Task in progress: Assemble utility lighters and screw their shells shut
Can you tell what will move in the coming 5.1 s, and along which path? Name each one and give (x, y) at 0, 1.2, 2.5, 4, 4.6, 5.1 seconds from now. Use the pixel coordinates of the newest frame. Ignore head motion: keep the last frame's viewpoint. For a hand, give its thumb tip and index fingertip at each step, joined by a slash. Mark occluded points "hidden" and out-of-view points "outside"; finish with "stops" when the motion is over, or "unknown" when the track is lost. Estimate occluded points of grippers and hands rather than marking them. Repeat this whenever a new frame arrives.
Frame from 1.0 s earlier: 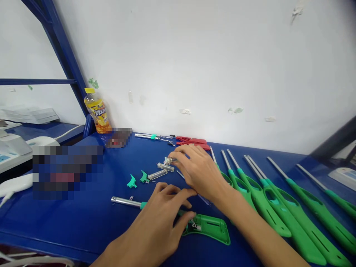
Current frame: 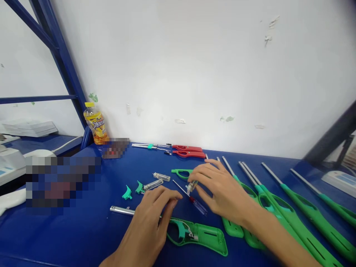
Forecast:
clear plastic gas tank: (192, 186) (185, 195) (185, 194) (183, 194) stops
left hand: (171, 200)/(183, 199) (171, 201)/(182, 197) (169, 199)/(182, 198) (169, 199)/(180, 199) (167, 197)/(174, 200) (167, 197)/(174, 204)
right hand: (196, 182)/(190, 185) (190, 190)/(183, 191) (190, 190)/(182, 189) (191, 193)/(179, 190) (187, 192)/(180, 191) (190, 193)/(180, 193)

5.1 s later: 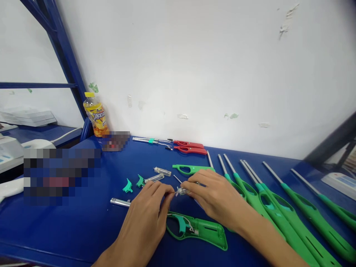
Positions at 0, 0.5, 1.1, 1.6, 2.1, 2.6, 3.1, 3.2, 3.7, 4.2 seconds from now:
green utility lighter body with metal barrel: (182, 225) (182, 225) (182, 225) (182, 225) (181, 224) (182, 227) (183, 229) (183, 229) (183, 230) (181, 233)
clear plastic gas tank: (183, 191) (182, 193) (182, 193) (200, 210) (201, 218) (202, 224) (203, 227) (203, 228) (204, 230) hidden
left hand: (168, 192)/(175, 198) (168, 193)/(175, 200) (169, 193)/(176, 201) (152, 205)/(167, 202) (173, 218)/(183, 212) (171, 219)/(183, 219) (168, 219)/(183, 221) (168, 218)/(184, 220) (171, 223)/(182, 223) (181, 241)/(182, 224)
right hand: (190, 189)/(180, 188) (191, 190)/(180, 191) (188, 191)/(181, 191) (201, 215)/(191, 198) unknown

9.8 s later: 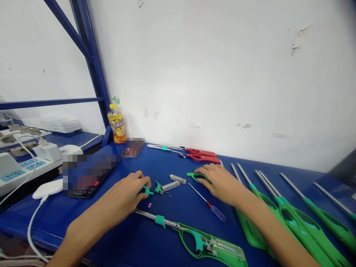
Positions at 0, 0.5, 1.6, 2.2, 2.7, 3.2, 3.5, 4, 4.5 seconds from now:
green lighter shell half: (196, 177) (196, 177) (196, 177) (196, 177) (208, 172) (207, 164) (207, 167) (207, 179) (206, 190)
clear plastic gas tank: (178, 179) (177, 179) (187, 171) (186, 179) stops
small teal trigger piece: (148, 191) (148, 190) hidden hidden hidden (169, 190) (159, 190) stops
left hand: (144, 193)/(149, 192) (146, 192)/(149, 192) (153, 196)/(152, 204) (160, 196)/(162, 205) (164, 188)/(164, 194) (170, 188)/(171, 189) (162, 187)/(168, 178) (168, 180)/(172, 166) (171, 184)/(177, 179)
right hand: (199, 179)/(195, 174) (187, 184)/(175, 175) (200, 175)/(183, 168) (197, 176)/(196, 170) (209, 174)/(210, 168) (204, 159)/(202, 168) (204, 160)/(200, 169) (206, 170)/(200, 184) (208, 182)/(203, 199)

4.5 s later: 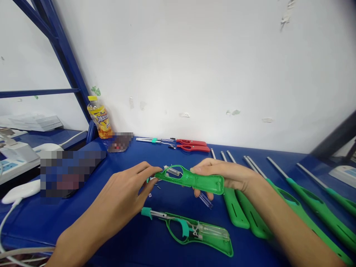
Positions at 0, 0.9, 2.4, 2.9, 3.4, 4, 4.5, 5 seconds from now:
green utility lighter body with metal barrel: (185, 228) (189, 230) (185, 230) (185, 229) (185, 229) (182, 228) (182, 227) (174, 202)
green lighter shell half: (192, 179) (205, 234) (201, 233) (200, 232) (197, 230) (189, 228) (188, 229) (185, 203)
left hand: (155, 177)/(162, 172) (161, 217)/(171, 219) (159, 218)/(167, 222) (161, 219)/(169, 222) (157, 217)/(169, 224) (154, 218)/(163, 224) (154, 216)/(165, 222) (144, 191)/(155, 197)
right hand: (191, 171)/(188, 189) (207, 234)/(196, 221) (187, 208)/(202, 219) (189, 212)/(202, 220) (204, 252)/(214, 244) (192, 242)/(217, 259) (180, 255)/(214, 261) (176, 185)/(178, 186)

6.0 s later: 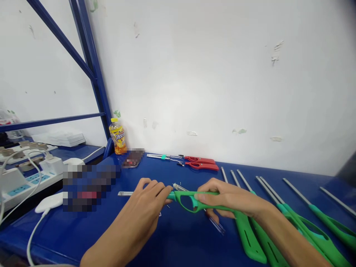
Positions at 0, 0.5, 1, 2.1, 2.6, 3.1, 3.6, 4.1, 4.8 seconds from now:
green utility lighter body with metal barrel: (194, 201) (198, 207) (198, 209) (191, 184) (209, 164) (201, 169) (190, 194) (180, 184) (173, 204)
green lighter shell half: (205, 200) (210, 206) (209, 210) (200, 183) (214, 170) (209, 174) (200, 194) (189, 182) (185, 205)
left hand: (164, 194)/(173, 196) (170, 199)/(175, 210) (171, 204)/(173, 218) (162, 180)/(171, 171) (161, 179)/(169, 172) (161, 182)/(171, 180) (172, 197)/(182, 189) (171, 187)/(175, 184) (165, 209)/(171, 211)
right hand: (196, 201)/(208, 214) (197, 200)/(207, 221) (194, 207)/(203, 228) (205, 204)/(179, 168) (208, 181)/(199, 167) (208, 190)/(200, 180) (202, 211)/(185, 204) (188, 189)/(181, 181) (194, 173)/(187, 180)

